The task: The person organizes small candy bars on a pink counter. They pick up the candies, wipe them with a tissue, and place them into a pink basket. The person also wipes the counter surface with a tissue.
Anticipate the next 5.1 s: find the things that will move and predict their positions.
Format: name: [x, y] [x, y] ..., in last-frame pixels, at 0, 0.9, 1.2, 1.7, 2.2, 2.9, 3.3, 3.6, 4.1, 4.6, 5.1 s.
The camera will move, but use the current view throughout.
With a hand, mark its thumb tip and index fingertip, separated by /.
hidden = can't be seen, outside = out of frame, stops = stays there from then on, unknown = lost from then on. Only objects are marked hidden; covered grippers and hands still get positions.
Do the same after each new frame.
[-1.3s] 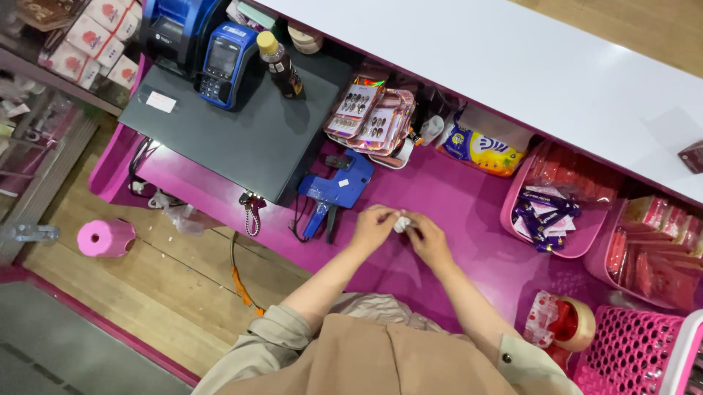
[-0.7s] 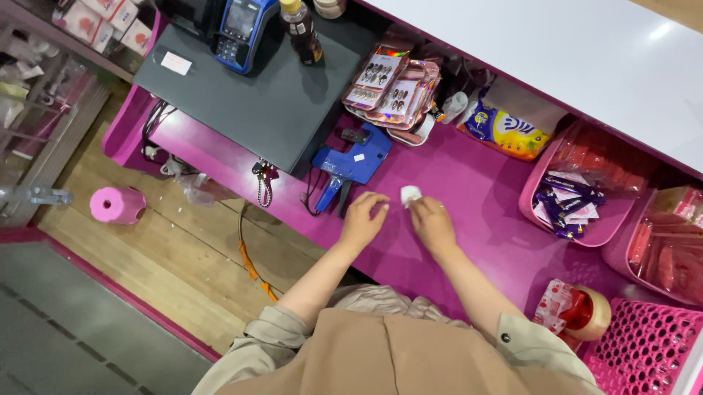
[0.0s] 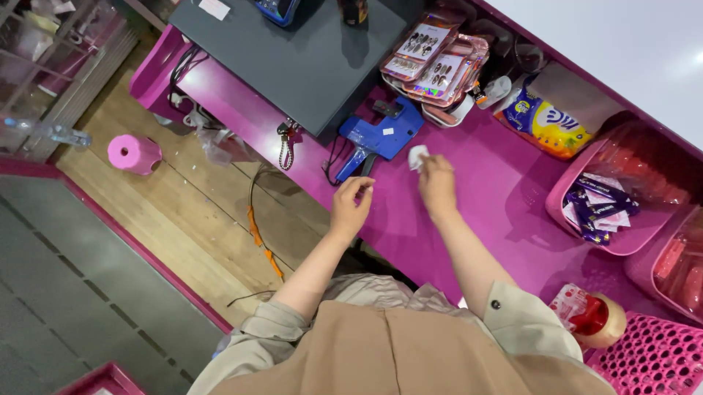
crumpled white tissue: [417, 157] [377, 184] [399, 180] [398, 203] [334, 210] [422, 162] [419, 175] [505, 151] [516, 204] [509, 216] [486, 135]
left hand: [370, 188]/[373, 183] [346, 207]/[349, 202] [371, 210]/[377, 199] [406, 207]/[396, 205] [332, 211]/[332, 206] [382, 206]/[387, 199] [398, 196]/[404, 190] [408, 203]/[415, 196] [442, 217]/[451, 211] [447, 209]/[459, 186] [430, 205]/[438, 172]
right hand: [425, 169]/[419, 158] [391, 195]/[380, 185] [412, 190]/[404, 182] [427, 206]/[418, 194] [413, 204]/[405, 195] [429, 172]/[427, 164] [426, 184]/[425, 179] [507, 162]/[506, 154] [517, 217]/[517, 208] [500, 232]/[509, 221] [474, 157]/[486, 138]

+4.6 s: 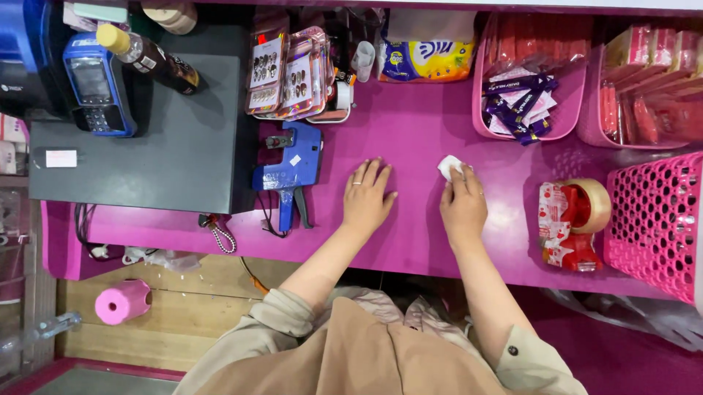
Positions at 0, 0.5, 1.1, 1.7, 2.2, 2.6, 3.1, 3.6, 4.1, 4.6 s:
crumpled white tissue: [449, 167] [382, 108] [463, 147] [513, 209] [500, 230] [484, 219] [439, 222] [357, 205] [313, 232] [285, 267]
left hand: [393, 196]/[388, 169] [375, 202]/[362, 169] [401, 206]/[396, 177] [441, 236]/[451, 211] [435, 239]/[448, 217] [413, 230]/[423, 210] [387, 228]/[402, 209] [318, 232]/[329, 210] [272, 268]/[270, 256] [245, 306]/[240, 294]
right hand: [451, 185]/[453, 171] [385, 133]/[383, 111] [461, 156]/[464, 153] [510, 217]/[513, 216] [496, 242]/[499, 237] [483, 232]/[484, 226] [439, 241]/[439, 223] [367, 218]/[356, 205] [325, 237]/[314, 231] [296, 264]/[284, 264]

